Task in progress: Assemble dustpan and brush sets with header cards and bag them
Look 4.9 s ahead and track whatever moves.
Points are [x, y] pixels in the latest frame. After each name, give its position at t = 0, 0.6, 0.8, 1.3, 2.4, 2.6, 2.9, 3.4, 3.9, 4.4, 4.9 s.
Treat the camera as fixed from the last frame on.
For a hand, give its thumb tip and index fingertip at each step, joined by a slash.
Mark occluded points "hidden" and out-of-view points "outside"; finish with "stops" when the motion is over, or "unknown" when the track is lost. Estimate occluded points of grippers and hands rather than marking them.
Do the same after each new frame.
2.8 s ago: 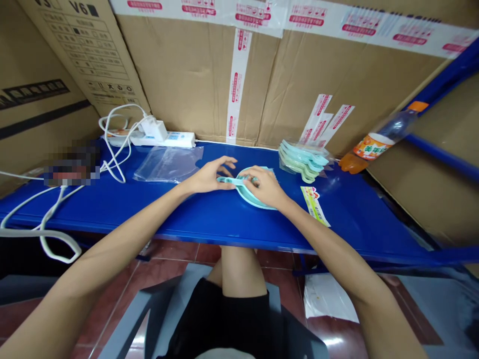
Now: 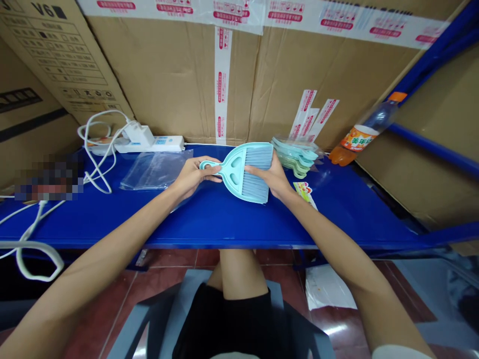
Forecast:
light blue dustpan: [245, 173] [236, 169] [234, 171] [240, 175] [239, 187] [239, 186] [240, 193] stops
light blue hand brush: [242, 172] [235, 170] [232, 172] [237, 176] [238, 186] [238, 186] [240, 192] stops
yellow printed header card: [305, 192] [305, 192] [305, 192] [305, 192] [305, 192] [305, 192] [306, 209] [271, 173] [265, 159] [249, 166] [239, 165]
left hand: [226, 169]/[221, 164] [215, 167]/[213, 163] [217, 171]/[216, 162] [222, 176]/[221, 161] [233, 191]/[235, 169] [234, 187]/[235, 174] [228, 172]/[226, 180] [221, 168]/[221, 175] [220, 166]/[220, 172] [221, 161]/[231, 154] [220, 163]/[217, 151]
right hand: [244, 167]/[258, 151] [260, 165]/[263, 151] [259, 167]/[259, 155] [256, 172]/[258, 155] [284, 177]/[278, 177] [303, 184]/[294, 182] [297, 188]/[288, 186] [270, 179]/[268, 172] [271, 156]/[269, 145] [270, 146]/[255, 155] [243, 176]/[246, 158]

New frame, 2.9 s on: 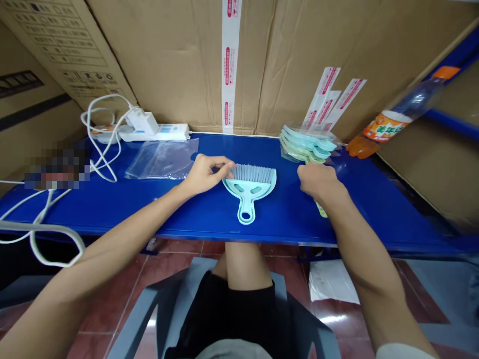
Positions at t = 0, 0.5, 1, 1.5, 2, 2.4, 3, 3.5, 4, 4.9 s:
yellow printed header card: [320, 205] [282, 165] [277, 148] [259, 156] [248, 155] [250, 152] [247, 144] [247, 162] [251, 174] [251, 174]
clear plastic bag: [162, 160] [162, 160] [162, 160] [162, 160] [162, 160] [162, 160] [162, 160] [162, 160] [162, 160] [173, 161]
left hand: [235, 163]/[234, 171] [228, 158]/[227, 166] [227, 155]/[227, 163] [227, 150]/[239, 143] [227, 153]/[224, 139] [228, 153]/[227, 148] [232, 157]/[239, 144] [234, 155]/[235, 149] [236, 169]/[238, 168] [205, 156]/[207, 149]
right hand: [310, 182]/[300, 179] [280, 172]/[278, 164] [283, 146]/[281, 133] [284, 133]/[265, 144] [252, 167]/[255, 147] [256, 162]/[256, 147] [266, 148]/[267, 141] [262, 159]/[265, 153] [267, 172]/[265, 170] [273, 156]/[270, 157]

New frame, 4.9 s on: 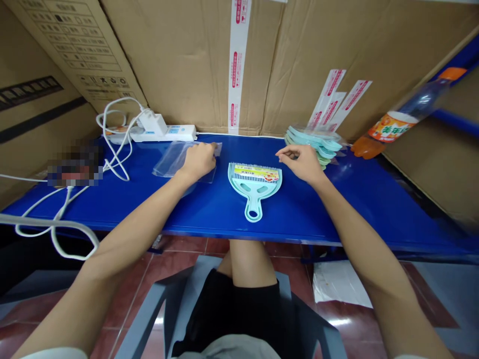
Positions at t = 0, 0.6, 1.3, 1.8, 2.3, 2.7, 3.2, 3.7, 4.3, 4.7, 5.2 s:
light blue dustpan: [254, 185] [254, 185] [254, 185] [254, 185] [256, 184] [255, 184] [256, 179] [257, 164] [260, 166] stops
light blue hand brush: [254, 184] [254, 184] [254, 184] [254, 184] [255, 184] [255, 184] [256, 179] [255, 164] [259, 167] stops
yellow printed header card: [257, 174] [257, 174] [257, 174] [257, 174] [258, 174] [257, 173] [260, 170] [267, 160] [271, 166] stops
clear plastic bag: [183, 161] [195, 160] [215, 140] [180, 117] [190, 129] [202, 128] [202, 131] [203, 133] [201, 180] [203, 190] [208, 187]
left hand: [212, 156]/[214, 149] [198, 153]/[195, 136] [218, 133]/[217, 134] [194, 116]/[194, 117] [200, 123]/[201, 119] [202, 120]/[203, 121] [204, 119]/[204, 125] [205, 116]/[205, 131] [215, 164]/[224, 154] [232, 173]/[233, 161] [236, 173]/[237, 168]
right hand: [279, 156]/[276, 157] [280, 156]/[275, 157] [278, 155]/[272, 154] [276, 160]/[276, 167] [279, 175]/[282, 174] [277, 187]/[281, 178] [276, 186]/[283, 179] [268, 182]/[281, 178] [282, 163]/[284, 166] stops

